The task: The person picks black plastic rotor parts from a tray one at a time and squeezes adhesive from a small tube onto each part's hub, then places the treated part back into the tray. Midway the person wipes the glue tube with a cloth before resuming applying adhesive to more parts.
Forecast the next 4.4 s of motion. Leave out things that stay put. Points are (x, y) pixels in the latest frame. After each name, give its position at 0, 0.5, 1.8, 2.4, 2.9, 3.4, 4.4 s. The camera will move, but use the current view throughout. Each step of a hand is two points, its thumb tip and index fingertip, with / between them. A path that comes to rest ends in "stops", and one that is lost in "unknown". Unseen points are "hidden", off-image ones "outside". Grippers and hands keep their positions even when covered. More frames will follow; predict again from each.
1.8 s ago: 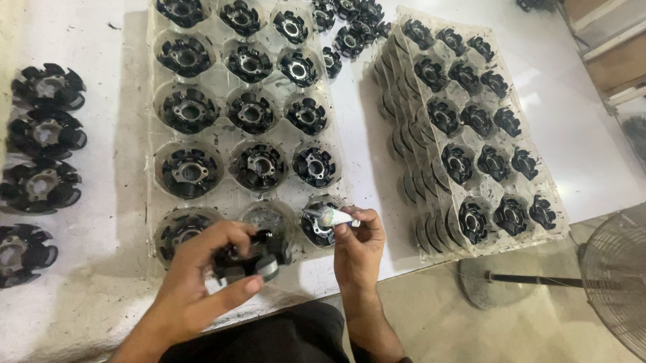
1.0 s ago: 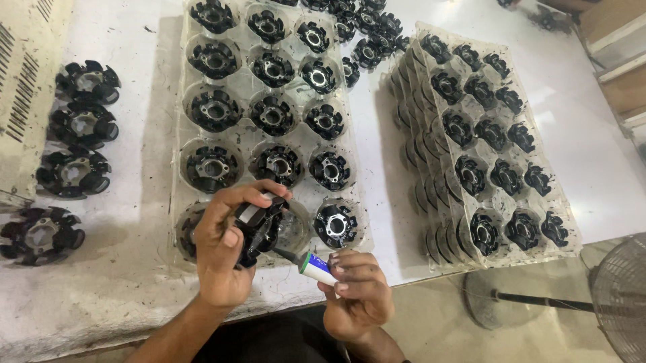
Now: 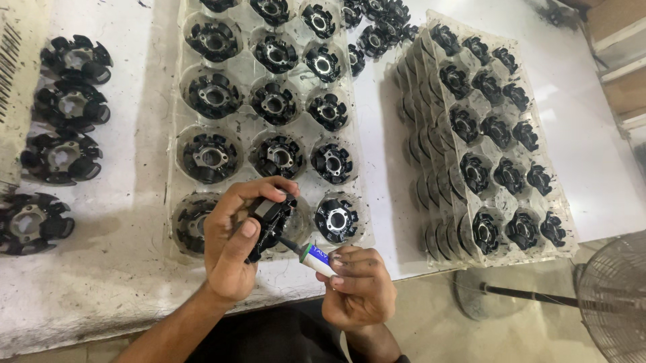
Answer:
white and blue glue tube: (316, 259) (318, 261) (319, 255) (386, 245) (406, 234) (385, 231) (321, 277)
black plastic rotor: (268, 226) (261, 223) (263, 224) (282, 216) (277, 217) stops
black plastic rotor: (336, 219) (336, 219) (336, 219) (336, 219) (336, 219) (348, 235) (273, 239)
left hand: (253, 225)/(277, 197) (231, 219)/(260, 189) (225, 209)/(259, 194) (286, 194)/(295, 190) (311, 230)/(316, 219) (354, 262)/(338, 232) (248, 243)/(274, 212)
right hand: (330, 264)/(338, 278) (328, 264)/(340, 278) (325, 259)/(342, 273) (404, 258)/(417, 251) (420, 244)/(431, 236) (400, 239)/(410, 231) (318, 286)/(345, 296)

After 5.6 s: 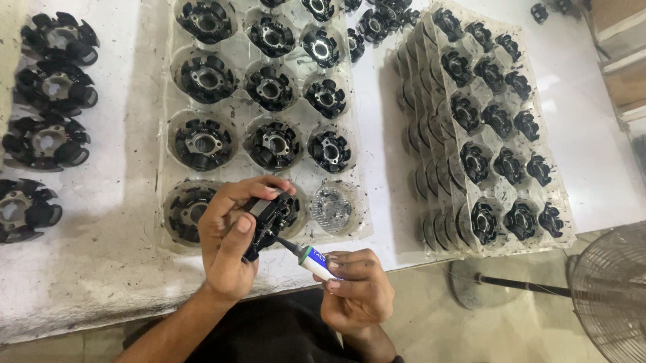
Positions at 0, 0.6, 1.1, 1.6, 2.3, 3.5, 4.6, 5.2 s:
white and blue glue tube: (314, 261) (318, 257) (317, 257) (379, 247) (389, 242) (327, 241) (316, 261) (319, 263)
black plastic rotor: (268, 222) (262, 222) (261, 220) (296, 195) (335, 205) stops
black plastic rotor: (329, 150) (329, 150) (329, 150) (329, 150) (327, 157) (265, 192) (272, 220) (273, 224)
left hand: (247, 219)/(270, 198) (223, 213)/(254, 191) (223, 208)/(254, 193) (271, 168)/(294, 168) (317, 146)/(329, 140) (221, 181)/(254, 148) (248, 226)/(276, 200) (252, 222)/(278, 198)
right hand: (321, 265)/(336, 280) (330, 262)/(340, 273) (326, 262)/(338, 273) (383, 260)/(405, 265) (400, 264)/(418, 241) (335, 256)/(352, 250) (320, 267)/(339, 269) (322, 266)/(342, 273)

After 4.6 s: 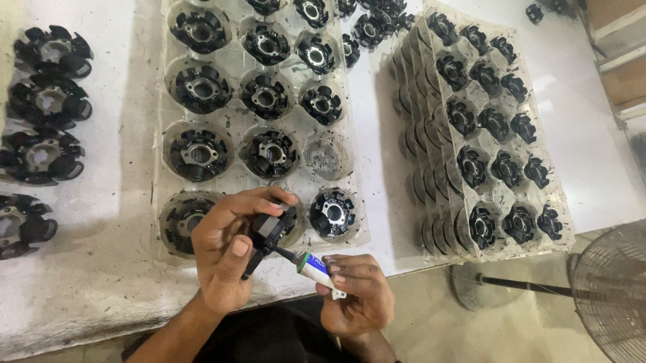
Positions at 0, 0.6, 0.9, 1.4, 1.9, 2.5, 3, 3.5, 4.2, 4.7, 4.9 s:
white and blue glue tube: (314, 269) (318, 271) (319, 272) (323, 270) (321, 267) (319, 267) (364, 268) (381, 264) (321, 236) (333, 228) (321, 236)
black plastic rotor: (268, 232) (268, 236) (268, 235) (256, 228) (261, 233) (259, 231) (319, 145) (325, 155) stops
black plastic rotor: (200, 88) (200, 88) (200, 88) (200, 88) (200, 88) (200, 88) (200, 88) (200, 88) (204, 87) (207, 193) (90, 149)
left hand: (244, 238)/(273, 209) (248, 234)/(275, 208) (246, 234)/(273, 208) (208, 224)/(244, 191) (213, 225)/(254, 202) (208, 215)/(254, 198) (302, 118)/(314, 121) (323, 119)/(322, 115) (234, 100)/(188, 84) (196, 208)/(191, 159) (45, 170)/(72, 110)
right hand: (318, 276)/(337, 277) (320, 274)/(340, 281) (319, 276)/(342, 282) (330, 276)/(346, 276) (323, 273)/(342, 280) (321, 270)/(339, 278) (373, 282)/(389, 283) (390, 278)/(405, 277) (338, 233)/(329, 222) (344, 236)/(348, 229) (322, 247)/(337, 239)

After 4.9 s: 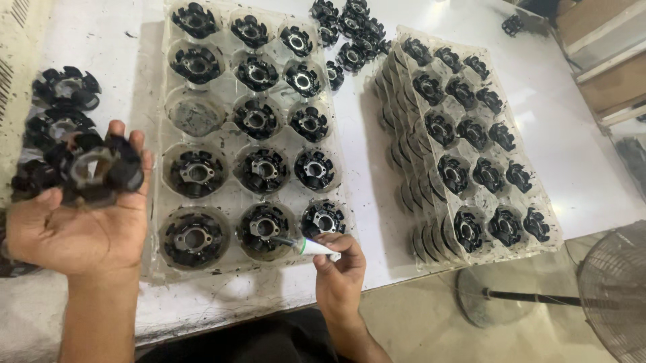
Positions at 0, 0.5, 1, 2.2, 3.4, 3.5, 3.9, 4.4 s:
white and blue glue tube: (315, 248) (294, 272) (291, 273) (297, 273) (299, 271) (298, 268) (338, 257) (330, 261)
black plastic rotor: (96, 168) (215, 233) (228, 237) (221, 235) (236, 238) (234, 235) (199, 111) (197, 113)
left hand: (56, 188)/(81, 137) (210, 237)/(228, 205) (230, 245)/(247, 213) (189, 236)/(221, 200) (206, 225)/(242, 211) (204, 221)/(241, 208) (179, 79)/(183, 86) (211, 75)/(186, 76)
right hand: (317, 258)/(331, 250) (296, 277)/(315, 282) (297, 274)/(311, 281) (307, 278)/(317, 281) (308, 276)/(319, 279) (310, 274)/(317, 275) (342, 263)/(358, 263) (334, 269)/(348, 265)

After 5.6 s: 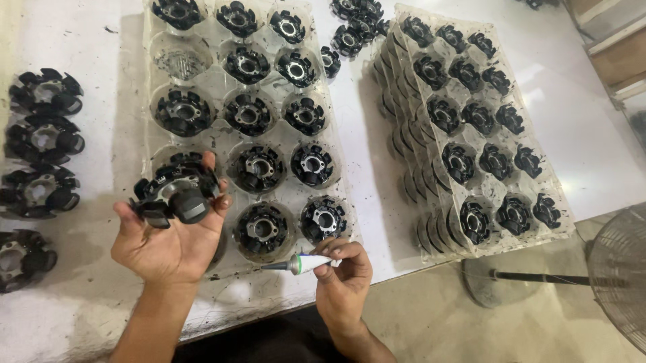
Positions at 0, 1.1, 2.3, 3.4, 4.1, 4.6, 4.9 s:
white and blue glue tube: (307, 263) (289, 276) (300, 283) (303, 279) (300, 279) (331, 261) (307, 272)
black plastic rotor: (177, 192) (218, 260) (225, 260) (241, 253) (239, 252) (213, 139) (173, 38)
left hand: (114, 202)/(183, 167) (220, 274)/(237, 230) (226, 266)/(247, 228) (211, 242)/(240, 221) (210, 240)/(242, 221) (181, 119)/(204, 115) outside/(151, 8)
right hand: (317, 270)/(334, 260) (298, 283)/(315, 288) (306, 285)/(322, 294) (314, 283)/(324, 292) (310, 281)/(320, 290) (336, 270)/(354, 272) (310, 282)/(326, 282)

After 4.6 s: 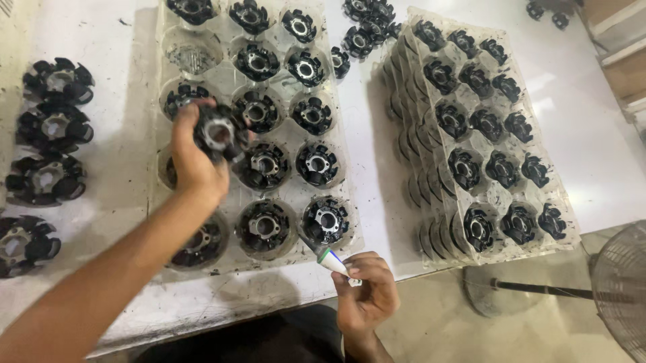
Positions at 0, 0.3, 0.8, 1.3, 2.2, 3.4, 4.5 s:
white and blue glue tube: (332, 261) (307, 271) (309, 267) (309, 257) (344, 200) (310, 221) (309, 223)
black plastic rotor: (220, 134) (186, 32) (191, 51) stops
black plastic rotor: (256, 111) (256, 111) (256, 111) (259, 111) (325, 229) (265, 200) (251, 189)
left hand: (189, 113)/(212, 111) outside/(165, 2) (256, 96)/(248, 93) (279, 129)/(243, 104) (310, 257)/(287, 187) (255, 184)/(278, 157) (220, 163)/(251, 145)
right hand: (337, 271)/(354, 274) (310, 282)/(326, 283) (313, 274)/(327, 272) (315, 269)/(332, 265) (350, 214)/(354, 207) (314, 226)/(327, 232) (312, 226)/(328, 234)

